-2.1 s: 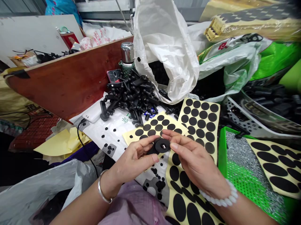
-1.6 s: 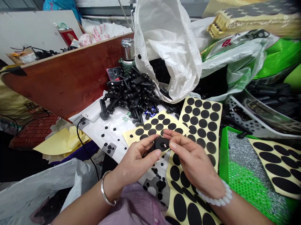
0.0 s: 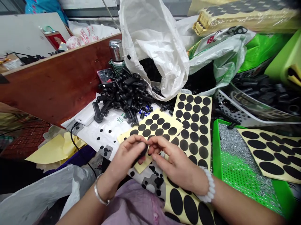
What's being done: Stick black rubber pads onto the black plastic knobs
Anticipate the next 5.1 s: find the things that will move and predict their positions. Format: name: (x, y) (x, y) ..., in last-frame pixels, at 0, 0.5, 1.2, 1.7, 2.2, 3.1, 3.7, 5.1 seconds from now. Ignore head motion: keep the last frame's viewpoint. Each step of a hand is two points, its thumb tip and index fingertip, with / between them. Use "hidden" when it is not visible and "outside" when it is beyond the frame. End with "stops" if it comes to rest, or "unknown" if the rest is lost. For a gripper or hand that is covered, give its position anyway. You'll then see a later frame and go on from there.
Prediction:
partly used yellow sheet of pads: (150, 130) (150, 130) (150, 137) (151, 140) (159, 141) (150, 141) (152, 140) (148, 145)
black rubber pad: hidden (156, 147) (156, 147) (155, 149) (152, 157) (157, 148) (154, 163) (147, 131)
right hand: (155, 152)/(149, 144) (156, 140)/(154, 142) (154, 146)/(151, 144) (160, 142)/(158, 146) (158, 157)/(154, 158) (162, 141)/(159, 144) (167, 165)/(158, 167) (152, 143)/(148, 134)

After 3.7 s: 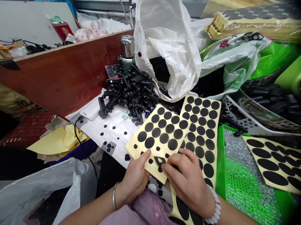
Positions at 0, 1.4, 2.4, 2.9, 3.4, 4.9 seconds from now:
partly used yellow sheet of pads: (158, 140) (154, 144) (152, 144) stops
black plastic knob: (103, 109) (103, 109) (103, 109) (101, 105) (111, 123) (150, 142)
black rubber pad: (160, 162) (155, 130) (155, 171) hidden hidden (163, 111)
black rubber pad: (150, 142) (152, 147) (154, 176) hidden hidden (157, 139)
left hand: (151, 150)/(148, 140) (146, 154)/(149, 145) (146, 139)/(149, 142) (107, 115)/(106, 107) (108, 122)/(114, 120) (158, 151)/(156, 127)
right hand: (173, 165)/(164, 167) (159, 143)/(155, 133) (167, 184)/(159, 186) unknown

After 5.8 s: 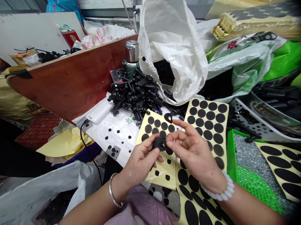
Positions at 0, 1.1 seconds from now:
black plastic knob: (156, 146) (140, 142)
black rubber pad: (168, 117) (158, 119)
black rubber pad: (161, 144) (144, 139)
left hand: (162, 148)/(160, 134) (143, 138)/(145, 137)
right hand: (168, 139)/(172, 122) (158, 143)/(156, 123)

